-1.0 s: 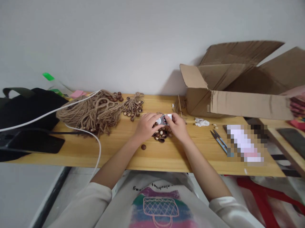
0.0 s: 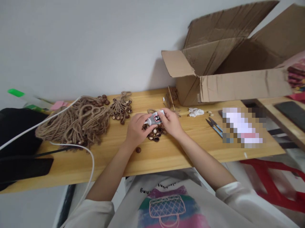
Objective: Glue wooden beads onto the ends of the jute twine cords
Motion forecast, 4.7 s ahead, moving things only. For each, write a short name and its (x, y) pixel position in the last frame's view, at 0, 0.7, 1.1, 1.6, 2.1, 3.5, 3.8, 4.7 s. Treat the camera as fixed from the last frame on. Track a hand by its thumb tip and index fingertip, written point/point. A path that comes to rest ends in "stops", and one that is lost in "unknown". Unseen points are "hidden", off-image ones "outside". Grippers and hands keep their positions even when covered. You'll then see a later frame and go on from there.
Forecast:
small silver glue tube: (154, 118) (154, 123) (154, 122) (156, 123) (153, 125) (152, 126) (151, 128) (148, 129)
left hand: (156, 125)/(152, 116) (160, 130)/(155, 118) (160, 129)/(155, 119) (152, 127)/(157, 115) (150, 117)/(151, 116) (150, 122)/(150, 118) (150, 117)/(150, 120) (151, 119)/(149, 117)
right hand: (158, 112)/(157, 116) (156, 115)/(150, 113) (158, 120)/(149, 111) (156, 118)/(149, 111) (153, 120)/(151, 116) (154, 122)/(154, 120) (155, 123)/(153, 122) (151, 121)/(151, 123)

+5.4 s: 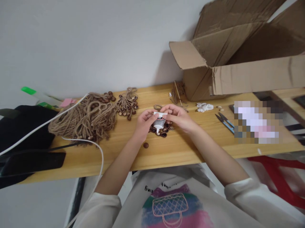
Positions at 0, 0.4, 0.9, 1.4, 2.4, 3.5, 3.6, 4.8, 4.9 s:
small silver glue tube: (159, 122) (163, 124) (160, 126) (166, 112) (162, 116) (199, 123) (201, 128) (189, 133) (189, 133)
dark brown wooden bead: (146, 145) (146, 145) (146, 145) (146, 145) (164, 142) (175, 137) stops
left hand: (160, 115)/(157, 113) (164, 116)/(159, 121) (160, 112)/(159, 119) (143, 129)/(143, 130) (161, 147)/(165, 147) (176, 139)/(174, 134) stops
right hand: (162, 116)/(161, 112) (160, 116)/(158, 115) (159, 120)/(160, 129) (164, 106)/(162, 113) (162, 109)/(161, 117) (207, 115)/(193, 118) (207, 121)/(194, 124) (187, 131)/(184, 134) (186, 131)/(184, 135)

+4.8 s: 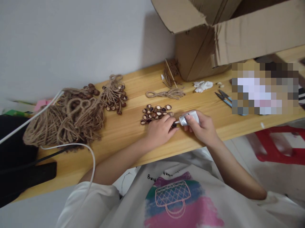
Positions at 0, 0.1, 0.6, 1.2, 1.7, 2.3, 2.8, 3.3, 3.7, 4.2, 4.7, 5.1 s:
right hand: (186, 117)/(183, 120) (186, 117)/(184, 122) (183, 119)/(183, 124) (183, 119)/(183, 124) (183, 119)/(186, 127) (184, 119)/(185, 126) (186, 117)/(187, 125) (186, 117)/(185, 124) (185, 117)/(185, 124) (183, 119)/(185, 127) (183, 119)/(183, 124) (184, 118)/(182, 123)

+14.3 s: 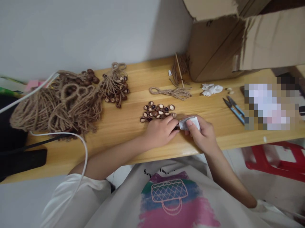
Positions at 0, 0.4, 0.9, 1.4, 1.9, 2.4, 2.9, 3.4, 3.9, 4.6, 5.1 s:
right hand: (186, 122)/(183, 124) (187, 122)/(186, 128) (186, 122)/(185, 128) (186, 122)/(186, 130) (186, 121)/(185, 129) (186, 122)/(185, 129) (185, 121)/(185, 128) (185, 122)/(183, 126) stops

